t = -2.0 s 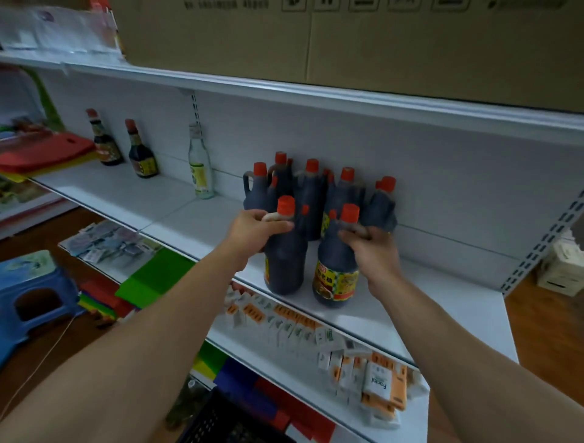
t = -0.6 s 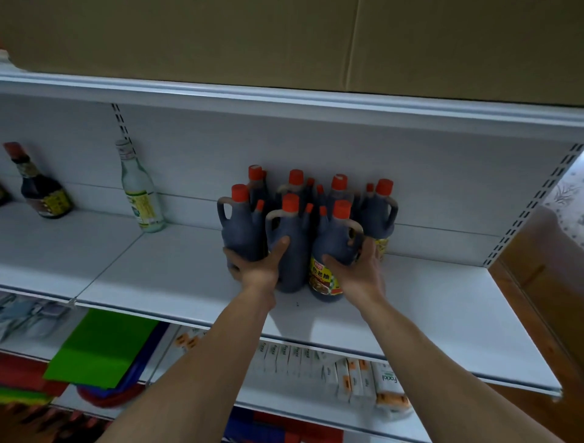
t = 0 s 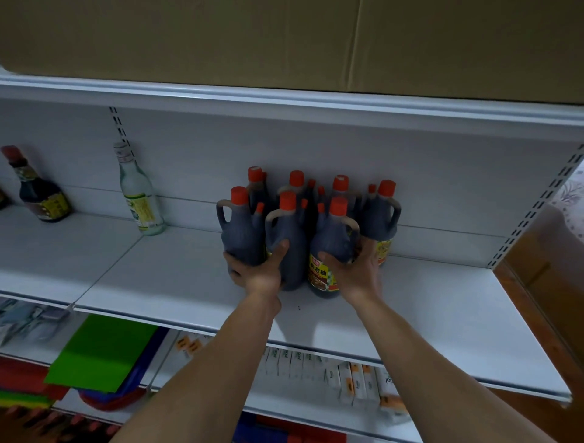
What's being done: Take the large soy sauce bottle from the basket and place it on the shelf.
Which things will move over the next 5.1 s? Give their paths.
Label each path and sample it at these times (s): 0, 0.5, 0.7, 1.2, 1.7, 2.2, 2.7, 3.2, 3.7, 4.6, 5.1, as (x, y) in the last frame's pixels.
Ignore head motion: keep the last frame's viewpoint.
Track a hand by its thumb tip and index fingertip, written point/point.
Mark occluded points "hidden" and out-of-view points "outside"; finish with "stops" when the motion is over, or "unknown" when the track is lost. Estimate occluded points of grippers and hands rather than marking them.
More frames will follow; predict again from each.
large soy sauce bottle: (330, 251) (337, 255) (344, 255) stops
large soy sauce bottle: hidden hidden hidden outside outside outside outside outside outside outside (424, 307)
left hand: (286, 239)/(228, 249) (287, 277)/(272, 275) (300, 315)/(286, 315) outside outside outside outside outside outside (383, 424)/(395, 416) (383, 264)/(385, 255)
right hand: (321, 253)/(351, 237) (344, 258)/(352, 261) (350, 275)/(354, 274) (368, 389)/(366, 379) outside outside outside outside outside outside/(422, 418) (400, 322)/(409, 271)

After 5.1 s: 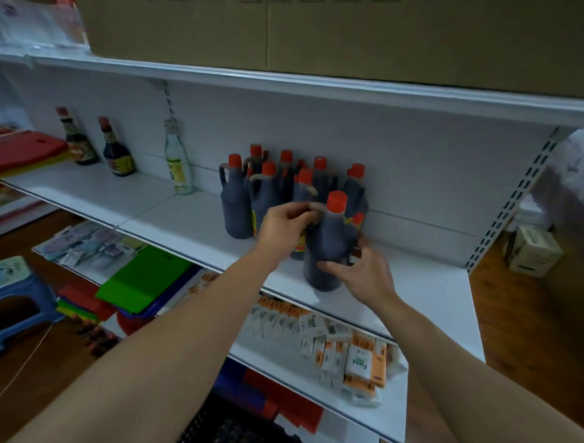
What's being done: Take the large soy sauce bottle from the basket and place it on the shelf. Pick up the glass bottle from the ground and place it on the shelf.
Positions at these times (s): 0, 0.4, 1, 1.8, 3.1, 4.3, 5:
large soy sauce bottle: (328, 245) (338, 236) (338, 227) (334, 235) stops
clear glass bottle: hidden hidden hidden hidden (71, 353) (127, 394) (96, 374)
clear glass bottle: hidden hidden hidden hidden (87, 346) (143, 382) (120, 363)
left hand: (313, 214)/(318, 208) (300, 236)/(291, 225) (297, 233)/(289, 227) (276, 251)/(268, 240) (76, 351)/(80, 350) (129, 394)/(134, 390) (98, 374)/(105, 367)
right hand: (319, 261)/(345, 231) (327, 245)/(351, 227) (327, 237)/(352, 218) (326, 246)/(354, 235) (114, 301)/(125, 301) (142, 381)/(147, 380) (121, 360)/(127, 359)

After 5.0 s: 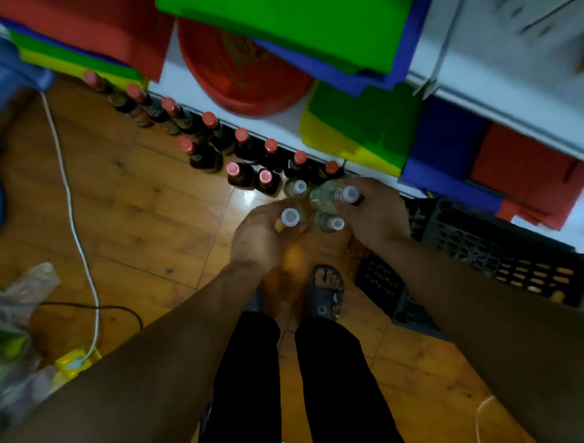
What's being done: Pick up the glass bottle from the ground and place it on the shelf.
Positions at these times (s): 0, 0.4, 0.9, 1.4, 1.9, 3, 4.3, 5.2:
clear glass bottle: (291, 219) (303, 150) hidden hidden hidden hidden hidden hidden
clear glass bottle: (332, 195) (460, 138) hidden hidden hidden hidden hidden hidden
left hand: (303, 223)/(294, 202) (363, 181)/(327, 124) unknown
right hand: (342, 194)/(342, 186) (482, 110)/(479, 139) unknown

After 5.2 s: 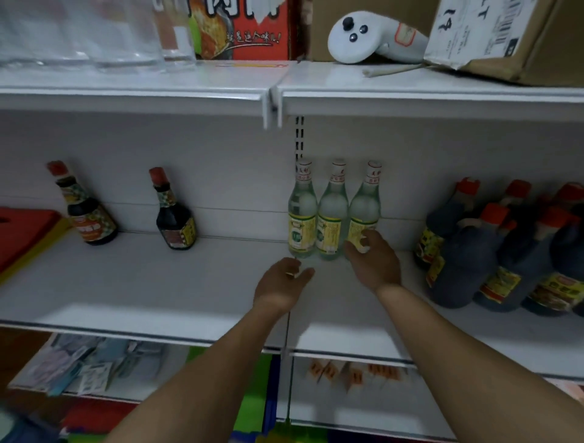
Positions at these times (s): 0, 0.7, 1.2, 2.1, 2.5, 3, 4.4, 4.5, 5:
clear glass bottle: hidden outside outside outside outside outside (269, 287) (281, 265) (298, 230)
clear glass bottle: hidden outside outside outside outside outside (320, 292) (325, 266) (331, 232)
left hand: (312, 268)/(301, 264) outside/(244, 442) outside outside outside outside (296, 220)/(286, 227) (308, 208)/(298, 216) (315, 187)/(309, 189)
right hand: (346, 241)/(359, 232) (277, 361)/(289, 352) (293, 436)/(301, 426) outside outside outside (330, 220)/(347, 234) (334, 207)/(354, 226) (332, 187)/(343, 199)

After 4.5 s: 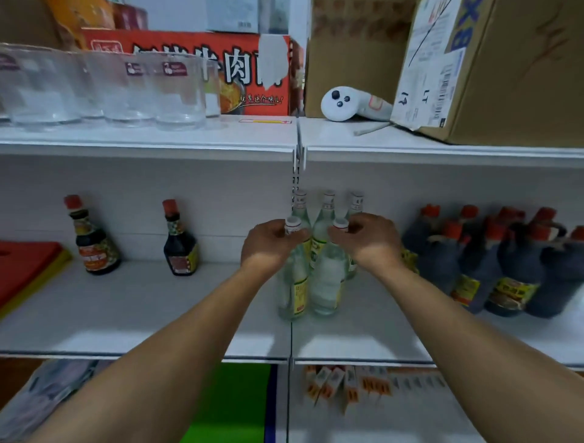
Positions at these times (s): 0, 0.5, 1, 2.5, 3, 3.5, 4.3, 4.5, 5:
clear glass bottle: (293, 274) (300, 249) (299, 250) (295, 224) stops
clear glass bottle: (329, 272) (326, 252) (326, 254) (327, 247) stops
left hand: (311, 228)/(302, 236) (312, 212)/(306, 215) (315, 249)/(298, 238) (272, 438)/(265, 414) outside outside outside outside outside
right hand: (332, 227)/(348, 242) (326, 212)/(334, 222) (319, 251)/(333, 231) (285, 346)/(298, 334) outside/(304, 438) outside outside outside outside

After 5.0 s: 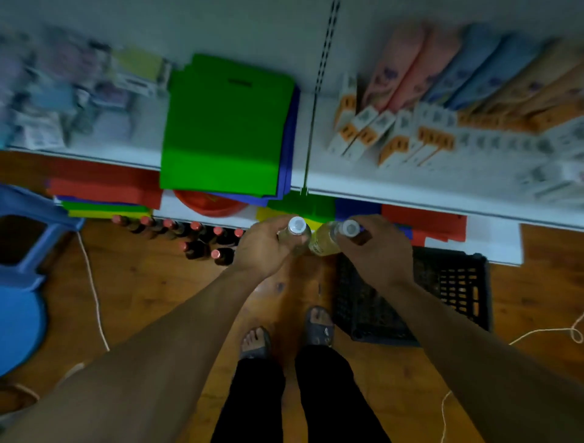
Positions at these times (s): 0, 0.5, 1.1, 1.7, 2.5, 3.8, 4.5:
clear glass bottle: (295, 231) (218, 104) hidden hidden hidden hidden hidden
clear glass bottle: (332, 237) (388, 126) hidden hidden hidden hidden hidden
left hand: (304, 235)/(300, 218) outside unknown
right hand: (339, 233)/(346, 223) outside unknown

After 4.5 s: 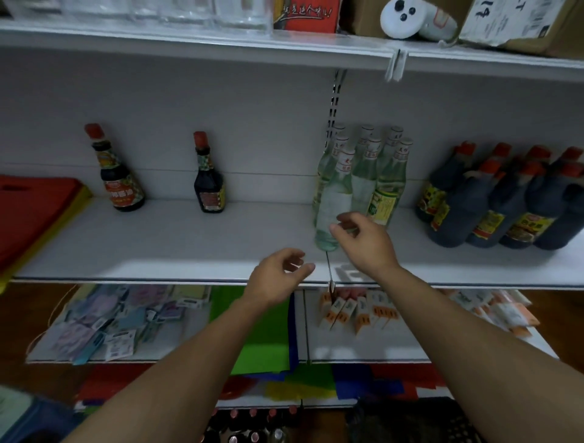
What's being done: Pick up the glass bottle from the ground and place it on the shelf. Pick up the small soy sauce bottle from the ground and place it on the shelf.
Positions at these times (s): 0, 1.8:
left hand: (314, 263)/(305, 255) outside/(250, 434)
right hand: (332, 224)/(337, 218) outside/(285, 423)

